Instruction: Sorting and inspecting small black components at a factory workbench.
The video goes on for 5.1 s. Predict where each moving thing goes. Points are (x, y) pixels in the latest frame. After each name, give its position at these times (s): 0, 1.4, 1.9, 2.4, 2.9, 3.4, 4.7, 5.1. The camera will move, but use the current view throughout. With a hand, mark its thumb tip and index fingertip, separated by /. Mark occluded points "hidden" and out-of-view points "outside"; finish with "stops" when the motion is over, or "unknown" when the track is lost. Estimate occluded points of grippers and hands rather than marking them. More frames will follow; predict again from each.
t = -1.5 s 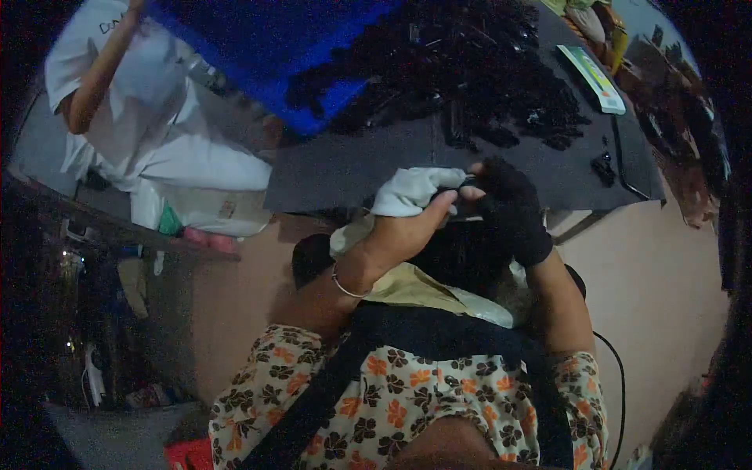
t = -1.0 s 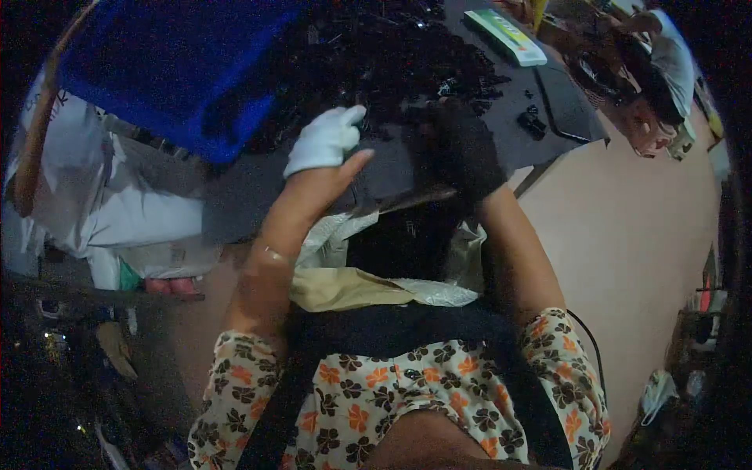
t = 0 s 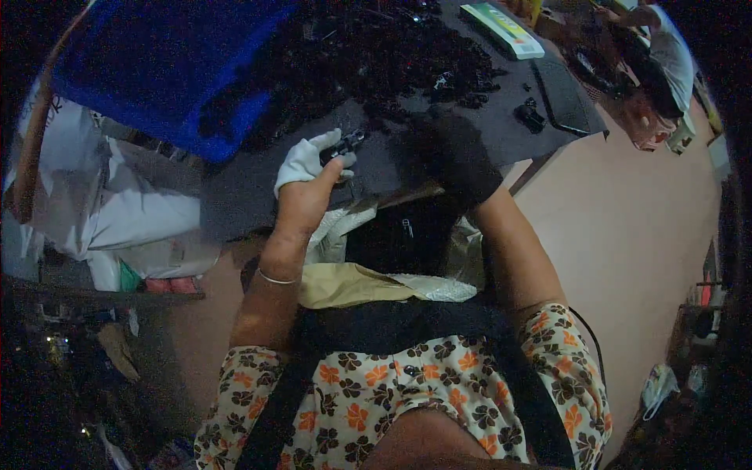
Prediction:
black plastic component: (343, 146) (358, 170) (355, 179) hidden hidden hidden hidden hidden
black plastic component: hidden hidden hidden hidden (335, 127) (370, 164) (362, 195) hidden
left hand: (342, 158)/(336, 135) (354, 179)/(354, 159) (353, 185)/(352, 168) (310, 134)/(304, 114) (323, 136)/(326, 120) (364, 171)/(365, 155) (359, 200)/(353, 170) (334, 123)/(330, 102)
right hand: (413, 138)/(411, 116) (377, 163)/(379, 163) (368, 177)/(372, 160) (419, 127)/(425, 109) (405, 145)/(400, 128) (376, 157)/(382, 160) (381, 195)/(388, 179) (398, 125)/(396, 103)

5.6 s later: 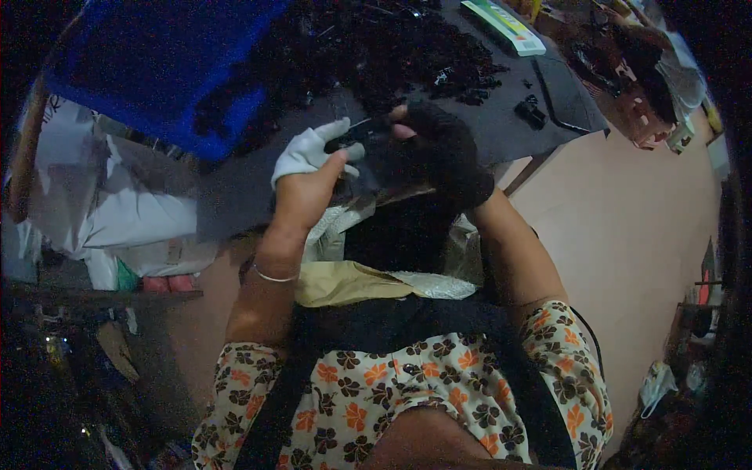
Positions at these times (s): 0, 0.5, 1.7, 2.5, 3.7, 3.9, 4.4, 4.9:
black plastic component: (348, 136) (352, 165) (352, 196) hidden hidden hidden hidden hidden
black plastic component: hidden hidden hidden (336, 118) (355, 160) (359, 166) (358, 190) hidden
left hand: (346, 149)/(345, 127) (351, 171)/(353, 146) (349, 206)/(344, 185) (313, 125)/(318, 115) (359, 171)/(360, 142) (358, 175)/(359, 150) (353, 208)/(358, 177) (324, 125)/(334, 104)
right hand: (396, 132)/(395, 117) (384, 178)/(387, 164) (368, 205)/(370, 182) (408, 127)/(402, 107) (395, 181)/(383, 163) (394, 187)/(382, 170) (371, 209)/(377, 178) (379, 147)/(379, 128)

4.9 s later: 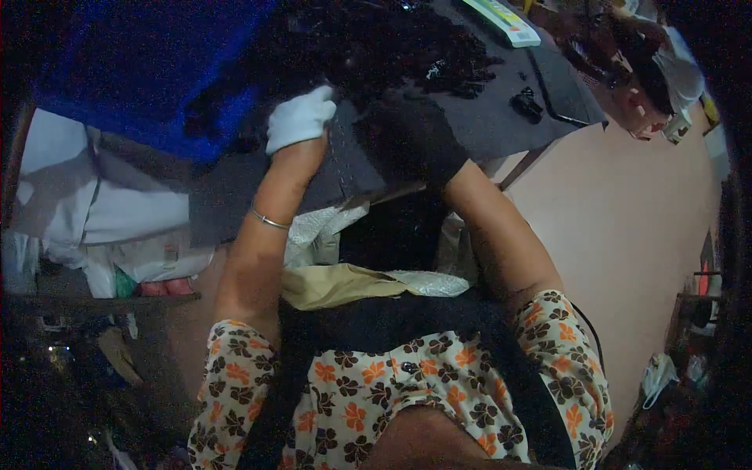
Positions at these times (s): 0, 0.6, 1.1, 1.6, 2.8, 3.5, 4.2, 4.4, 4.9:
black plastic component: hidden (336, 131) (339, 146) (331, 180) hidden hidden hidden hidden hidden
black plastic component: (280, 124) (280, 124) (280, 124) (280, 124) (294, 126) (336, 153) (331, 160) (327, 163) (342, 182)
left hand: (316, 116)/(326, 95) (332, 138)/(333, 117) (339, 155)/(339, 133) (325, 185)/(327, 167) (278, 139)/(288, 119) (339, 167)/(338, 143) (337, 173)/(333, 153) (336, 172)/(333, 153) (328, 190)/(332, 166)
right hand: (371, 133)/(371, 115) (377, 146)/(368, 123) (372, 161)/(367, 143) (368, 194)/(355, 176) (386, 141)/(381, 129) (364, 166)/(359, 148) (372, 186)/(355, 164) (372, 188)/(358, 167) (368, 190)/(370, 174)

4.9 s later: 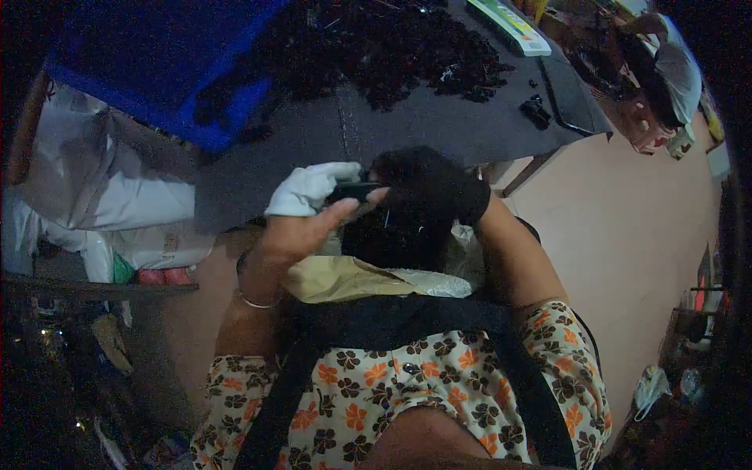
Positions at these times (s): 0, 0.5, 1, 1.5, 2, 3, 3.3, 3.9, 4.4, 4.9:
black plastic component: (255, 134) (299, 138) (349, 145) (352, 168) (367, 158) (341, 206) hidden hidden hidden hidden
left hand: (336, 194)/(341, 169) (258, 142)/(266, 122) (335, 151)/(340, 131) (336, 152)/(357, 143) (350, 169)/(360, 150) (330, 202)/(333, 172) (301, 94)/(313, 67) (346, 107)/(343, 102) (323, 99)/(325, 89) (360, 148)/(363, 123)
right hand: (377, 195)/(379, 178) (395, 99)/(391, 77) (382, 163)/(371, 140) (385, 187)/(373, 166) (376, 159)/(382, 153) (365, 204)/(373, 180) (467, 96)/(467, 77) (416, 127)/(408, 104) (409, 140)/(399, 110) (397, 152)/(392, 138)

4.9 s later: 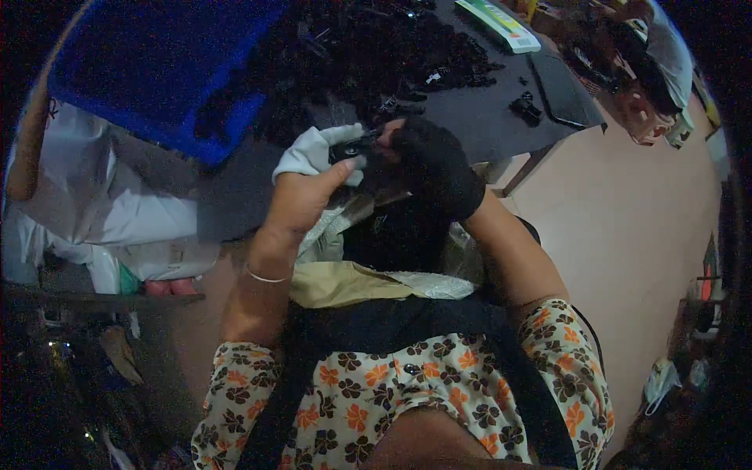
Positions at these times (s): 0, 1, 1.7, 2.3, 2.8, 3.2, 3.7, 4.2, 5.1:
black plastic component: (351, 149) (362, 190) hidden hidden hidden hidden hidden hidden hidden
black plastic component: hidden (309, 124) (303, 121) (338, 155) (359, 144) (349, 162) (353, 192) hidden hidden
left hand: (351, 155)/(353, 131) (352, 199)/(354, 179) (306, 135)/(305, 120) (342, 167)/(339, 140) (363, 178)/(366, 159) (349, 184)/(345, 166) (342, 180)/(337, 149) (324, 126)/(320, 113) (344, 173)/(348, 148)
right hand: (387, 157)/(382, 144) (375, 204)/(372, 173) (405, 129)/(398, 112) (387, 169)/(378, 154) (374, 154)/(376, 155) (358, 173)/(368, 165) (370, 186)/(378, 172) (394, 127)/(393, 111) (380, 180)/(370, 166)

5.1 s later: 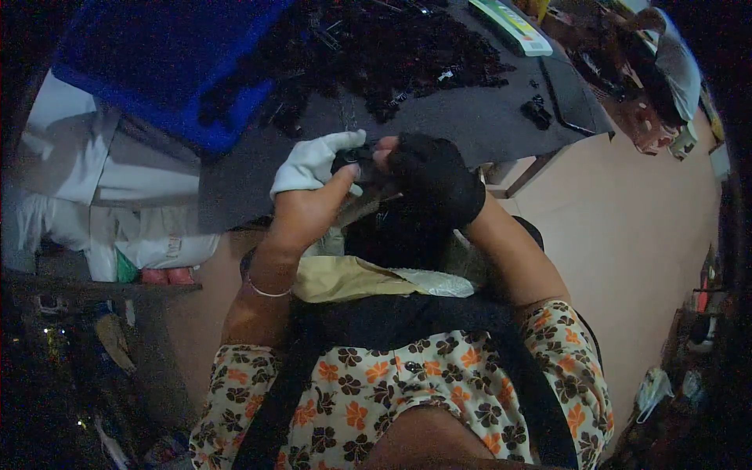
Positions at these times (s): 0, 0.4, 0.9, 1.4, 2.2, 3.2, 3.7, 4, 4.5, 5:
black plastic component: hidden hidden hidden hidden (311, 119) (345, 144) (383, 134) hidden hidden hidden
left hand: (354, 167)/(359, 142) (356, 167)/(356, 148) (351, 168)/(352, 151) (354, 175)/(350, 160) (307, 137)/(308, 123) (346, 153)/(343, 133) (369, 146)/(369, 123) (390, 140)/(397, 121) (338, 126)/(339, 111) (351, 144)/(350, 128)
right hand: (389, 176)/(381, 161) (391, 185)/(374, 165) (385, 180)/(376, 162) (375, 178)/(369, 155) (395, 111)/(394, 94) (380, 159)/(370, 148) (400, 123)/(389, 129) (377, 148)/(361, 142) (341, 133)/(336, 122) (361, 154)/(361, 142)

